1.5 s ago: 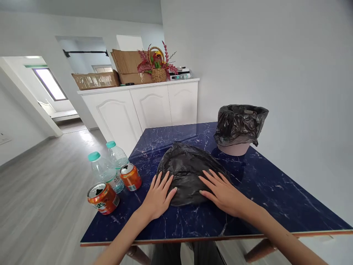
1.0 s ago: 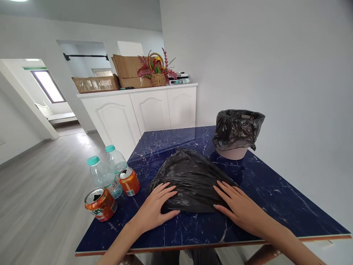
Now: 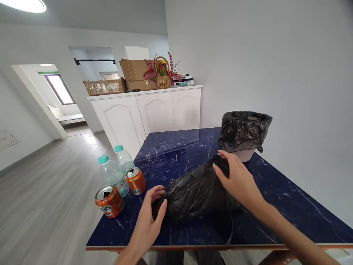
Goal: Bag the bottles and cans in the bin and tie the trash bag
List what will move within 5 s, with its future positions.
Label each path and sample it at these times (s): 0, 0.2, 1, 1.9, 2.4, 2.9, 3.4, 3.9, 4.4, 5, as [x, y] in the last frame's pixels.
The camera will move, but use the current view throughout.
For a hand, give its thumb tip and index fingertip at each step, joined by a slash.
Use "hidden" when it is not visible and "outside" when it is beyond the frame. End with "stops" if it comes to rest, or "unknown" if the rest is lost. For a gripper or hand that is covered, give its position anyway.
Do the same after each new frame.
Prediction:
spare black plastic bag: [196, 191] [204, 182] [191, 184] [186, 190] [190, 194] [191, 203] [190, 207] [189, 203] [191, 205] [197, 193]
left hand: [162, 204]/[162, 189] [171, 219]/[183, 205] [169, 203]/[172, 186] [170, 235]/[170, 206] unknown
right hand: [215, 166]/[215, 154] [186, 193]/[179, 175] [191, 172]/[187, 165] [196, 177]/[194, 167] [192, 263]/[177, 205] [191, 200]/[184, 201] [189, 203]/[183, 185] [207, 258]/[186, 214] [203, 193]/[200, 197] [177, 221]/[174, 194]

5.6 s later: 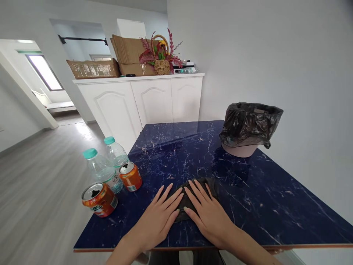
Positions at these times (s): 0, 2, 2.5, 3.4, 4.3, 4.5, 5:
spare black plastic bag: [190, 196] hidden [269, 173] stops
pinkish plastic waste bin: [243, 146] [243, 146] [243, 146] [243, 146] [234, 145] [221, 151] [199, 177]
translucent black bin liner: [250, 124] [250, 124] [250, 124] [250, 124] [240, 124] [225, 131] [199, 161]
left hand: [177, 214]/[187, 194] [164, 206]/[166, 188] [165, 205]/[166, 188] [161, 207]/[163, 189] stops

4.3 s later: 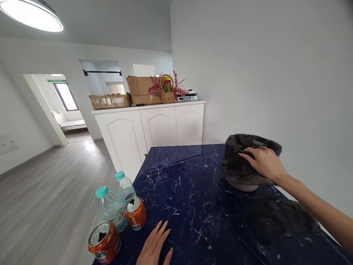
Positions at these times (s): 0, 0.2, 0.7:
pinkish plastic waste bin: [244, 179] [231, 188] [211, 222]
translucent black bin liner: [248, 158] [234, 168] [211, 207]
right hand: [241, 153]/[242, 154] [234, 168]/[233, 166] [231, 231]/[219, 207]

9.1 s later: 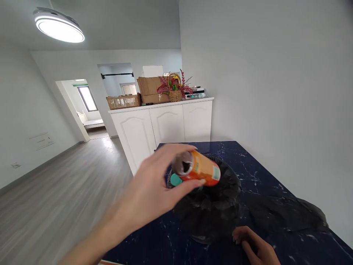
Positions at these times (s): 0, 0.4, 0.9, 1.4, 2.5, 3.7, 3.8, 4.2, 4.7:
translucent black bin liner: [207, 202] [207, 202] [207, 202] [207, 202] [203, 176] [166, 119] [136, 115] [85, 193] [118, 227]
orange soda can: [199, 169] [211, 193] [211, 193] [211, 193] hidden hidden hidden hidden hidden
orange soda can: hidden [151, 204] [142, 197] [190, 160] [206, 173] hidden hidden hidden hidden
left hand: [197, 179]/[193, 152] [177, 161]/[180, 156] [149, 196]/[146, 182] [198, 171]/[190, 146] [163, 150]/[159, 151] unknown

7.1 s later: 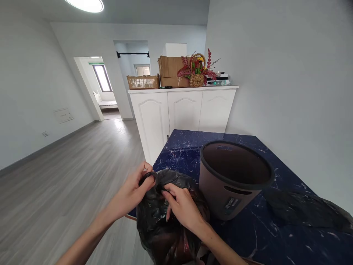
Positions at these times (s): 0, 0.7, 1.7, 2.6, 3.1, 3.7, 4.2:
translucent black bin liner: [170, 217] [171, 215] [168, 209] [170, 217] [172, 215] [169, 218] [170, 218]
left hand: [155, 175]/[149, 180] [165, 175]/[161, 172] [142, 165]/[144, 169] [168, 173]/[170, 176] [164, 202]/[173, 191] [170, 205]/[150, 170] [167, 201]/[168, 210]
right hand: [161, 190]/[163, 198] [157, 189]/[155, 193] [219, 188]/[202, 197] [185, 178]/[179, 188] [148, 217]/[153, 186] [167, 171]/[157, 186] [167, 190]/[177, 209]

